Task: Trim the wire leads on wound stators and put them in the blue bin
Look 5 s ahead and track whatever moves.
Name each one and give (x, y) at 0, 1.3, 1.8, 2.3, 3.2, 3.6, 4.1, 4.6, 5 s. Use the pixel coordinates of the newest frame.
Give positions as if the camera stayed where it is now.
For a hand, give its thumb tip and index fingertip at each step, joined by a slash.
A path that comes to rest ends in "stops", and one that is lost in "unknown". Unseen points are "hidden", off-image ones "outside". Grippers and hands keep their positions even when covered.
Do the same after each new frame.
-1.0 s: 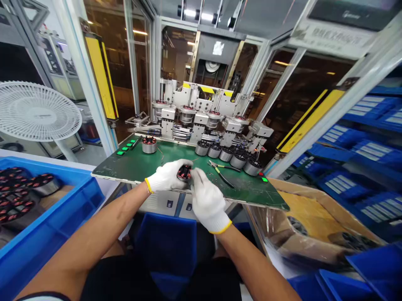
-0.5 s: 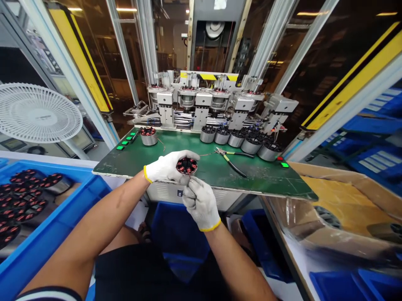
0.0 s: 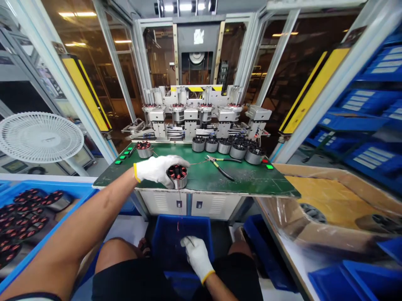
right hand: (183, 233)/(183, 243) (183, 178)/(183, 175) (175, 157)/(178, 160) (173, 181)/(173, 172) (190, 163)/(184, 164) (197, 170)/(194, 152) (189, 177)/(186, 172) stops

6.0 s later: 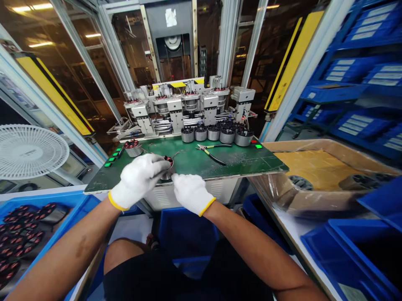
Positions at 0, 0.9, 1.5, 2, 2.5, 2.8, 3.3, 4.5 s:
left hand: (166, 168)/(170, 163) (171, 167)/(172, 166) (169, 168)/(162, 165) (172, 171)/(169, 154) (169, 173)/(168, 154) (172, 174)/(169, 155) (171, 174)/(169, 156) (170, 173)/(163, 151)
right hand: (177, 184)/(178, 182) (175, 184)/(177, 183) (183, 171)/(183, 170) (166, 175)/(166, 156) (167, 164)/(171, 174) (176, 170)/(178, 165) (175, 169)/(176, 165) (193, 166)/(188, 160)

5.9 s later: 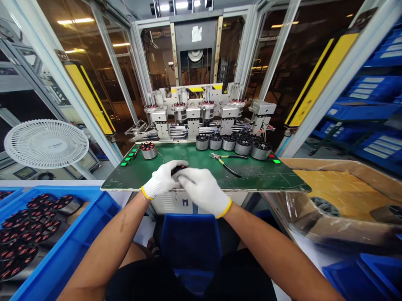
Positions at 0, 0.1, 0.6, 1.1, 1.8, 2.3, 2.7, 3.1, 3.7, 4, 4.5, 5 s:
copper-wound stator: (178, 172) (179, 177) (179, 175) (181, 172) (181, 171) (185, 173) (183, 172) (183, 174) (182, 177) (183, 173) (185, 179) (184, 177)
left hand: (182, 180)/(186, 164) (183, 182)/(186, 166) (185, 183)/(187, 166) (187, 176)/(187, 163) (182, 182)/(191, 176) (181, 179)/(193, 176) (183, 191)/(189, 192) (178, 181)/(187, 180) (186, 170)/(191, 168) (185, 184)/(190, 176) (189, 176)/(189, 175) (187, 179)/(190, 169)
right hand: (180, 179)/(172, 178) (188, 170)/(181, 172) (190, 165)/(184, 167) (191, 157)/(192, 156) (185, 184)/(187, 188) (198, 176)/(195, 172) (197, 176)/(197, 175) (197, 178)/(197, 178) (195, 194)/(194, 191) (189, 191)/(192, 190) (190, 190)/(191, 191) (202, 180)/(200, 180)

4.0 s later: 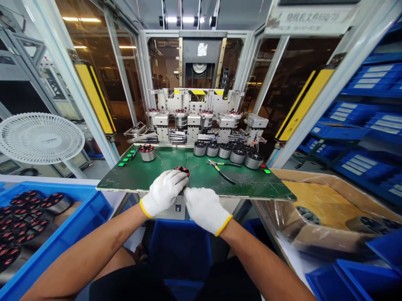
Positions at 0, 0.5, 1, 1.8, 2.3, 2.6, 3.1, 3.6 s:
left hand: (183, 187)/(189, 180) (188, 180)/(188, 179) (186, 182)/(189, 173) (185, 185)/(185, 165) (185, 186)/(186, 166) (185, 186)/(186, 167) (185, 187)/(185, 167) (179, 186)/(187, 170)
right hand: (187, 194)/(189, 194) (188, 194)/(189, 194) (200, 184)/(198, 184) (185, 182)/(185, 169) unknown

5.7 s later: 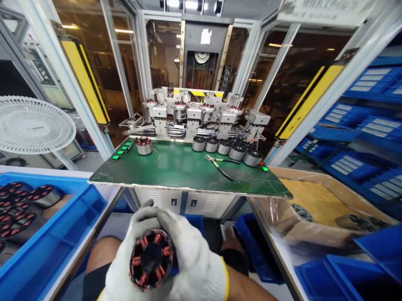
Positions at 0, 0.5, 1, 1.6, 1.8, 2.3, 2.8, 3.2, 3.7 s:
copper-wound stator: (151, 259) (150, 272) (161, 252) (147, 242) (150, 245) (159, 261) (158, 264) (153, 268) (152, 274)
green-handled wire cutters: (219, 166) (219, 166) (219, 166) (218, 180) (223, 191) (197, 251) (195, 261) (202, 245) (193, 249)
left hand: (154, 256)/(150, 217) (190, 241)/(187, 217) (162, 271)/(166, 238) (145, 258)/(160, 236) (151, 263)/(162, 235) (158, 288)/(164, 244) (153, 300)/(161, 248) (150, 296)/(152, 238) (156, 299)/(150, 241)
right hand: (156, 282)/(162, 214) (159, 267)/(150, 257) (184, 219)/(178, 187) (221, 191)/(216, 171) (232, 197)/(221, 183) (219, 250)/(188, 230) (207, 265)/(188, 251) (219, 254)/(195, 230) (218, 257)/(189, 230)

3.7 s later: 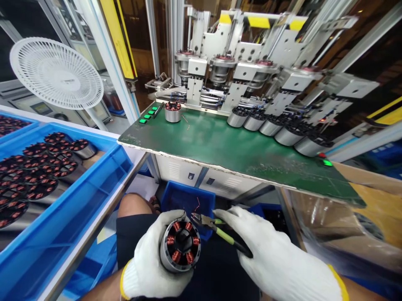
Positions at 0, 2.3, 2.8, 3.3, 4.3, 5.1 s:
copper-wound stator: (180, 246) outside (79, 152) (67, 152) (78, 156) (78, 156)
copper-wound stator: (172, 111) (172, 111) (172, 111) (172, 111) (198, 139) (204, 141)
green-handled wire cutters: (221, 232) hidden hidden hidden hidden (343, 155)
left hand: (183, 268)/(178, 214) (1, 192)/outside (106, 152)/(96, 145) (92, 152)/(76, 132) (205, 149)/(197, 140) (218, 151)/(208, 139)

